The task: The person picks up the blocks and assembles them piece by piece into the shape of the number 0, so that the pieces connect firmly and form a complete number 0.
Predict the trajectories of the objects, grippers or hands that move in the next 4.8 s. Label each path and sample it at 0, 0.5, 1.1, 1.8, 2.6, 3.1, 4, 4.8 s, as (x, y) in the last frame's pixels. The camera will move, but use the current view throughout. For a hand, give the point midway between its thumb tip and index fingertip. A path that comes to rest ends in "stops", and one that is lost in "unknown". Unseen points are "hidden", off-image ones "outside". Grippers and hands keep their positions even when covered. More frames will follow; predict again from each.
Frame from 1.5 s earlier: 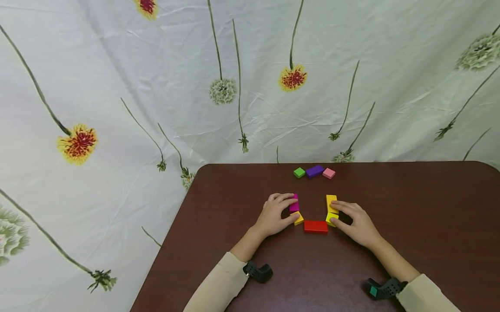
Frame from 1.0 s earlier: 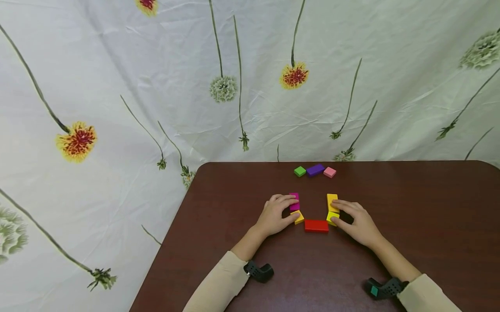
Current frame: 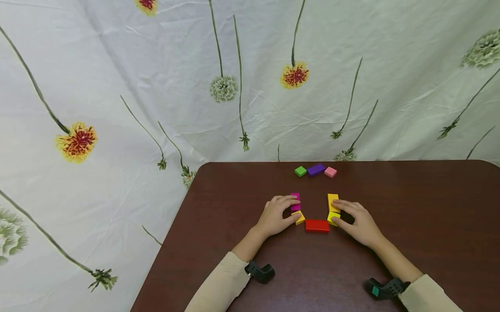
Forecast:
small pink square block: (330, 172) (330, 172) (330, 172) (330, 172) (330, 176) (330, 176) (328, 186) (329, 189)
right hand: (321, 212) (323, 208) (324, 180) (319, 171) (322, 176) (322, 177) (320, 187) (321, 188)

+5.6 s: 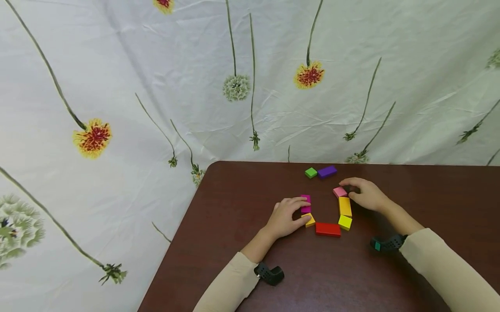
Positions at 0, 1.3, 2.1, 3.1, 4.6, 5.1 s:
small green square block: (311, 172) (311, 172) (311, 172) (310, 175) (308, 190) (307, 190)
left hand: (301, 210) (301, 210) (301, 188) (300, 173) (298, 189) (295, 187)

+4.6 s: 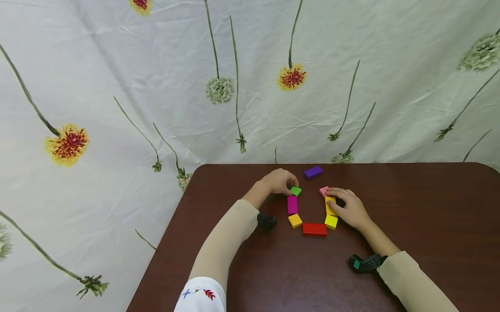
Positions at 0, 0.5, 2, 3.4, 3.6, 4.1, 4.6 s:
right hand: (316, 198) (316, 197) (316, 198) (304, 170) (303, 170) (303, 171) (302, 177)

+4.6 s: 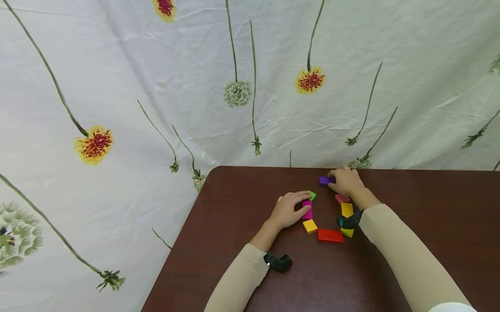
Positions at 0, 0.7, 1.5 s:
purple rectangular block: (328, 180) (325, 187) (324, 191)
right hand: (318, 181) (315, 187) (314, 192)

